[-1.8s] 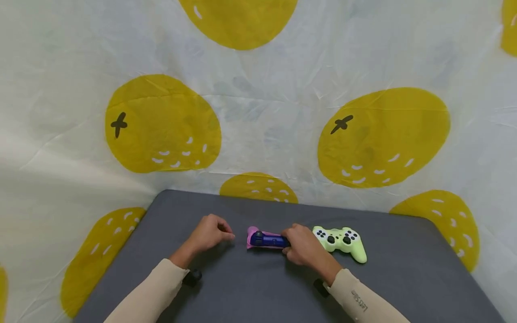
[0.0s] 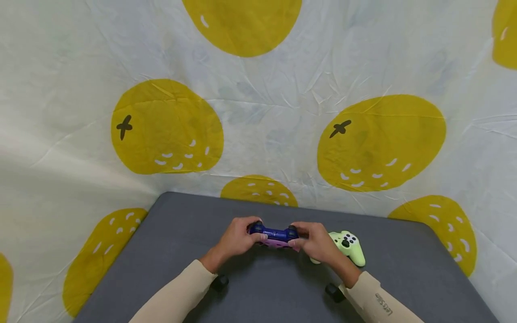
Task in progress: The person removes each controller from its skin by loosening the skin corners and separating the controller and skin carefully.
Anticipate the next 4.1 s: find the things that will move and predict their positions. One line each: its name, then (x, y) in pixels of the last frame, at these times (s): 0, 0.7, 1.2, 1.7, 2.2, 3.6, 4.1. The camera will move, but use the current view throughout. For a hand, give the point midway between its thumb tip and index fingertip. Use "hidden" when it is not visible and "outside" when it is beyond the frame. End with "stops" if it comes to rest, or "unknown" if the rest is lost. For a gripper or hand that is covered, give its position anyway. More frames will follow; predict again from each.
pink silicone controller skin: (275, 243) (274, 244) (274, 241) (273, 236) (275, 235) (274, 230) (272, 234)
left hand: (270, 234) (270, 228) (270, 226) (269, 223) (269, 223) (264, 225) (262, 231)
right hand: (293, 238) (294, 233) (295, 227) (294, 232) (297, 231) (297, 229) (294, 234)

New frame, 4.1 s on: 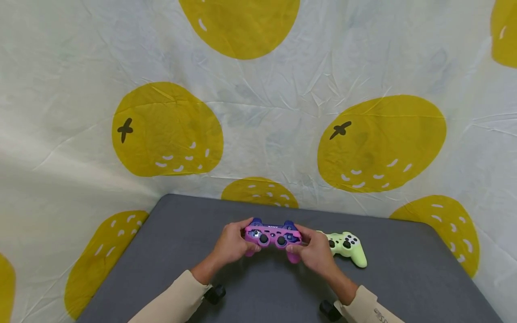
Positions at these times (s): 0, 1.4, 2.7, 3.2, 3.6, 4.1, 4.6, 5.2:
dark blue game controller: (272, 232) (271, 241) (269, 246) stops
pink silicone controller skin: (272, 237) (271, 245) (269, 251) stops
left hand: (263, 233) (261, 243) (259, 249) stops
right hand: (294, 237) (292, 248) (289, 255) stops

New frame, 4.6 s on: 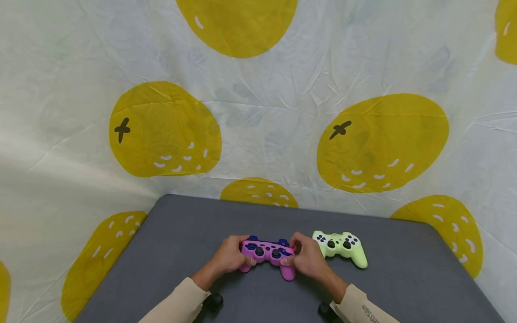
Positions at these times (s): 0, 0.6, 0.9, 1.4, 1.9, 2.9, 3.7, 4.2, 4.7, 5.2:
right hand: (291, 256) (291, 258) (291, 259) (291, 260) (285, 255) (282, 251) (283, 255) (281, 261) (282, 256) (279, 241)

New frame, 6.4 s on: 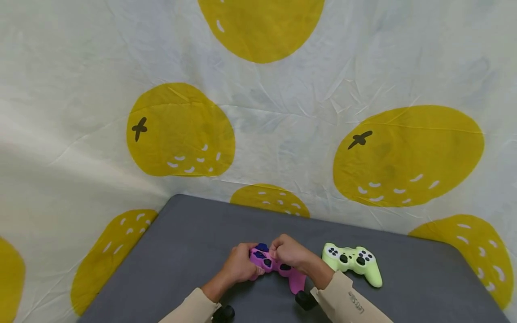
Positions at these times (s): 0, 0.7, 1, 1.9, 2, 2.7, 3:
dark blue game controller: (267, 252) (268, 252) (271, 252) (277, 254) (278, 254) (277, 254) hidden
right hand: (281, 260) (280, 264) (282, 257) (303, 274) stops

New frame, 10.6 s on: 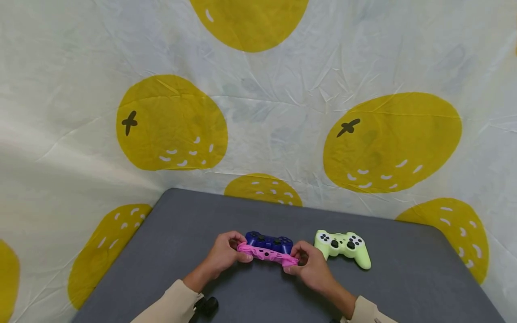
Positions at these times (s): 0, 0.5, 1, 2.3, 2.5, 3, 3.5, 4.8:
pink silicone controller skin: (267, 255) (268, 256) (266, 257) (263, 259) (265, 257) (273, 249) (277, 257) (276, 258)
left hand: (254, 253) (255, 254) (253, 255) (253, 253) (256, 251) (263, 244) (261, 247) (266, 237)
right hand: (293, 265) (294, 266) (294, 266) (283, 267) (284, 266) (294, 247) (295, 249) (294, 243)

